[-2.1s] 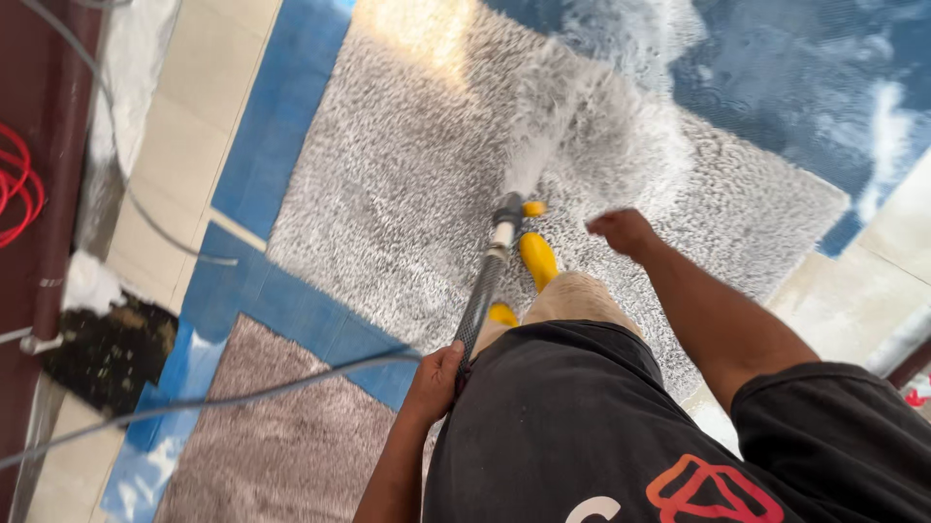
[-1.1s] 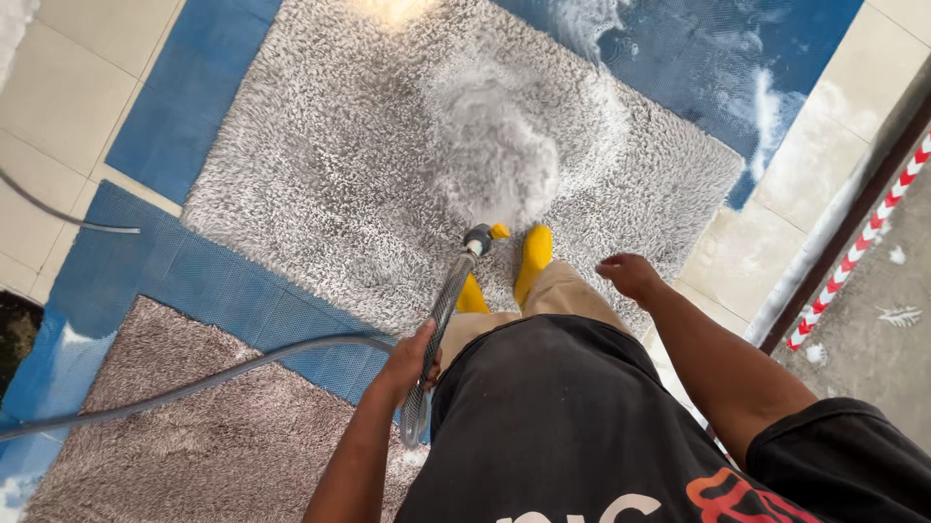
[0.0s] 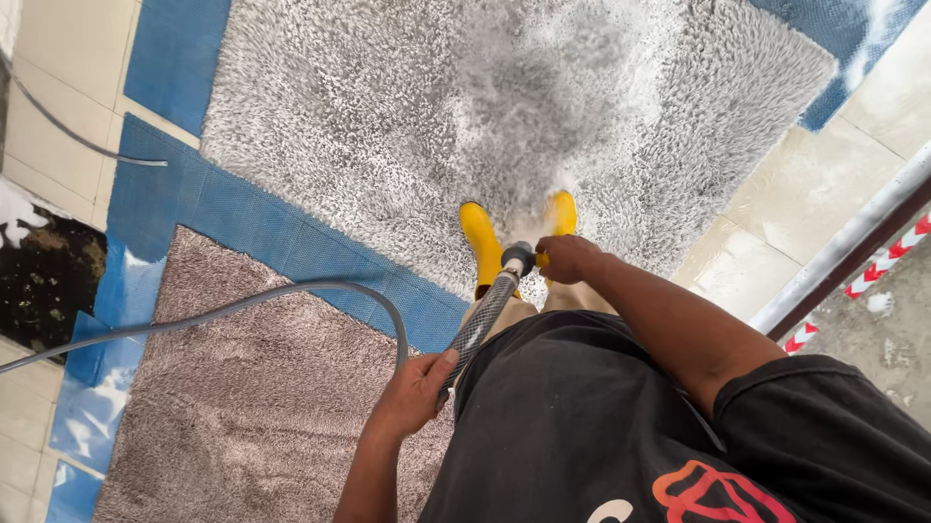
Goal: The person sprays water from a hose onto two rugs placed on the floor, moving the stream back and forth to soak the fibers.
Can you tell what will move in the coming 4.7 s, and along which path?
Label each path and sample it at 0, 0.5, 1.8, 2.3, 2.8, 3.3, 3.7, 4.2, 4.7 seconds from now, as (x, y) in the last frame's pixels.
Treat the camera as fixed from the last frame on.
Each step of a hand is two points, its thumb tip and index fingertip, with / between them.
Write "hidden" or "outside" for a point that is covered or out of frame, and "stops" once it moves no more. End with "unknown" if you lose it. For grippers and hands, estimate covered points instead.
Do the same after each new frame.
grey water hose with nozzle and yellow valve: (499, 293) (530, 251) (488, 245) (488, 235) (540, 279) (538, 237) (544, 236) (566, 260) (570, 248)
left hand: (454, 350)/(457, 386) (476, 332)/(475, 362) (443, 349)/(453, 379) (440, 339)/(451, 367) (480, 338)/(478, 364) (474, 318)/(476, 349) (477, 316)/(474, 350) (501, 326)/(491, 356) (501, 318)/(491, 350)
right hand: (542, 272)/(540, 249) (581, 204)/(589, 180) (531, 170)/(540, 140) (542, 157)/(555, 126) (598, 249)/(607, 232) (603, 183)/(617, 157) (610, 184)/(627, 159) (626, 226)/(641, 205) (641, 210)/(660, 189)

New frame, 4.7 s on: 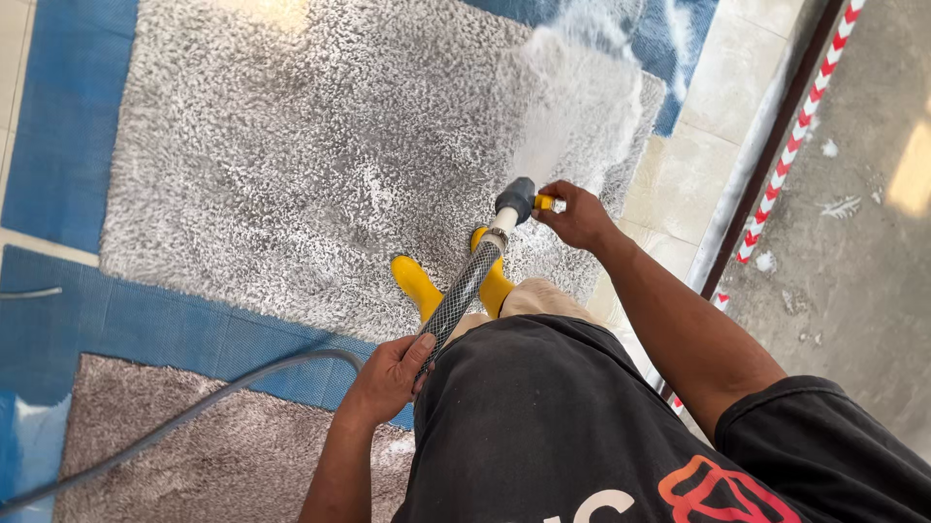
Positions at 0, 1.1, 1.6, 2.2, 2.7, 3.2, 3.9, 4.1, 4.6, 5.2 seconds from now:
grey water hose with nozzle and yellow valve: (482, 261) (503, 253) (504, 283) (507, 264) (492, 282) (501, 328) (517, 428) (524, 435) (610, 386) (743, 272)
left hand: (430, 337)/(431, 372) (438, 327)/(433, 366) (451, 345)/(439, 382) (476, 353)/(472, 385) (488, 375)/(493, 396) (507, 429)/(497, 418) outside outside (639, 496)/(615, 485) (830, 340)/(801, 356)

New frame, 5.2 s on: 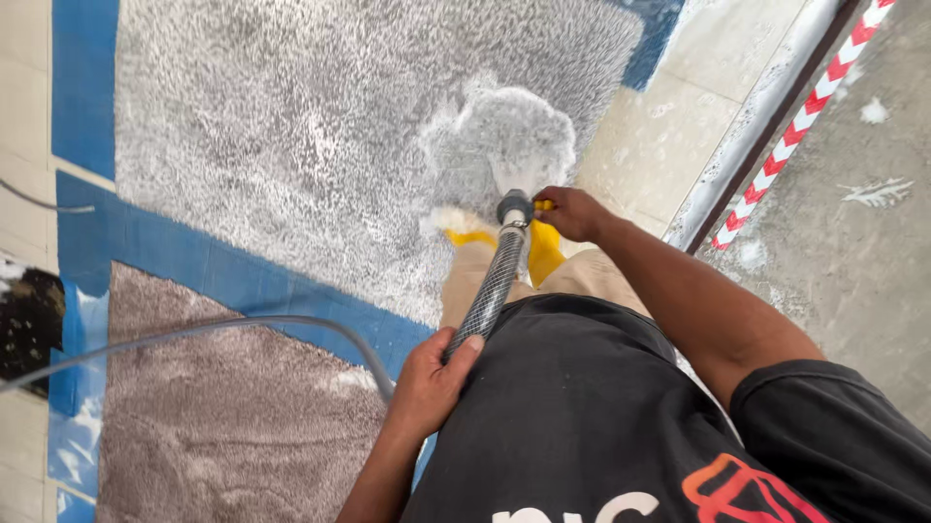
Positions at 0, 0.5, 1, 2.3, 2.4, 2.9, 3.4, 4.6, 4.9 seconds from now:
grey water hose with nozzle and yellow valve: (506, 256) (525, 194) (424, 130) (380, 19) (390, 26) (424, 78) (474, 188) (374, 432) (368, 426)
left hand: (479, 338)/(469, 352) (490, 267)/(484, 287) (350, 182)/(353, 203) outside outside (413, 30)/(440, 88) (547, 229)/(548, 247) (380, 494)/(405, 467) (383, 508)/(404, 485)
right hand: (537, 218)/(537, 205) (555, 151)/(558, 139) (478, 104)/(484, 93) (414, 77)/(413, 95) (425, 87)/(424, 105) (449, 135)/(449, 148) (467, 193)/(459, 208) (381, 421)/(383, 425) (363, 396)/(361, 388)

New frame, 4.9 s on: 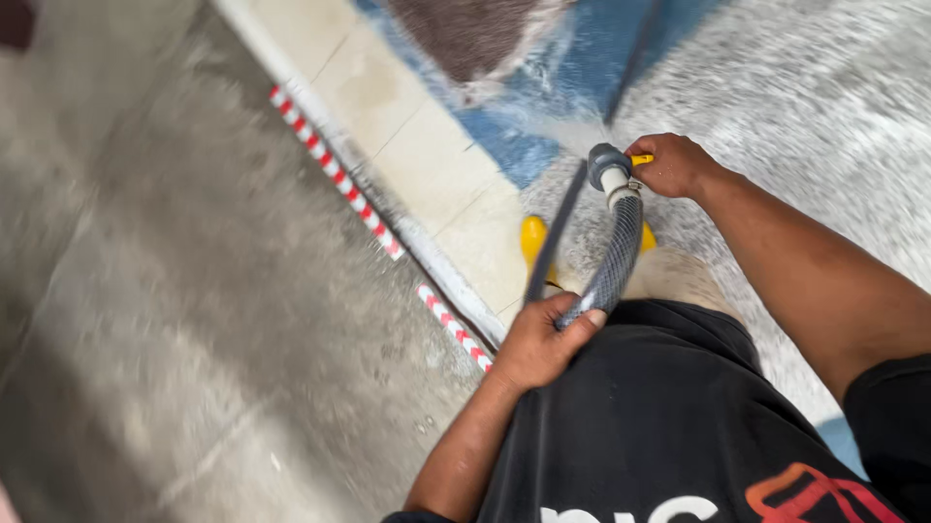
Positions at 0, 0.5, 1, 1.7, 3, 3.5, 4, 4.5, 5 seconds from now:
grey water hose with nozzle and yellow valve: (627, 224) (595, 280) (618, 286) (651, 294) (665, 79) (708, 92) outside outside (839, 135)
left hand: (598, 317)/(593, 319) (513, 299)/(501, 277) (537, 326)/(522, 304) (656, 351)/(613, 334) (582, 110)/(564, 131) (670, 99)/(617, 130) outside/(833, 126) outside (780, 158)/(732, 178)
right hand: (625, 170)/(627, 158) (638, 276)/(649, 268) (661, 261)/(677, 247) (635, 277)/(637, 261) (718, 149)/(780, 111) (795, 234)/(803, 232) outside outside outside/(903, 276)

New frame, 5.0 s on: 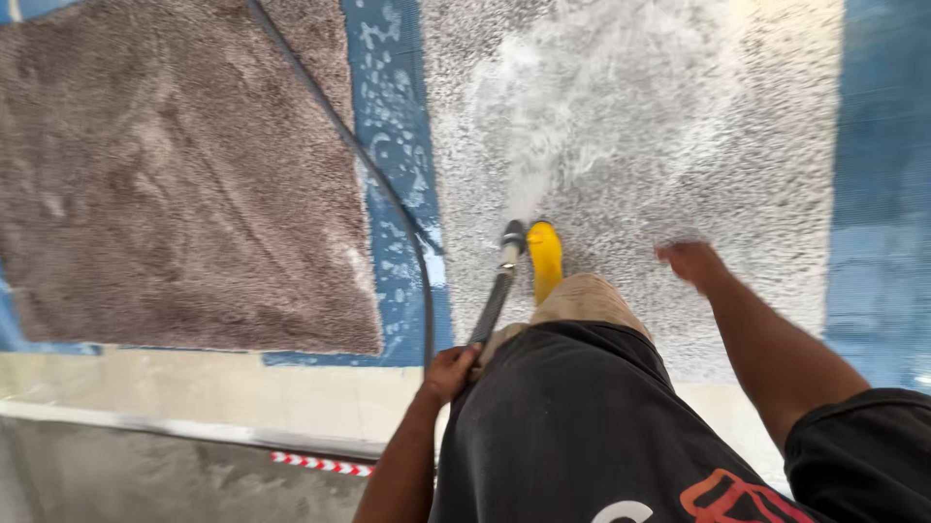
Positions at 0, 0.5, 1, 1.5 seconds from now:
grey water hose with nozzle and yellow valve: (500, 288) (515, 349) (541, 371) (513, 333)
left hand: (479, 343)/(482, 357) (509, 412)/(503, 425) (532, 461)/(528, 466) (510, 411)/(506, 432)
right hand: (654, 247)/(661, 259) (710, 313)/(733, 317) (552, 284)/(551, 249) (510, 266)/(502, 245)

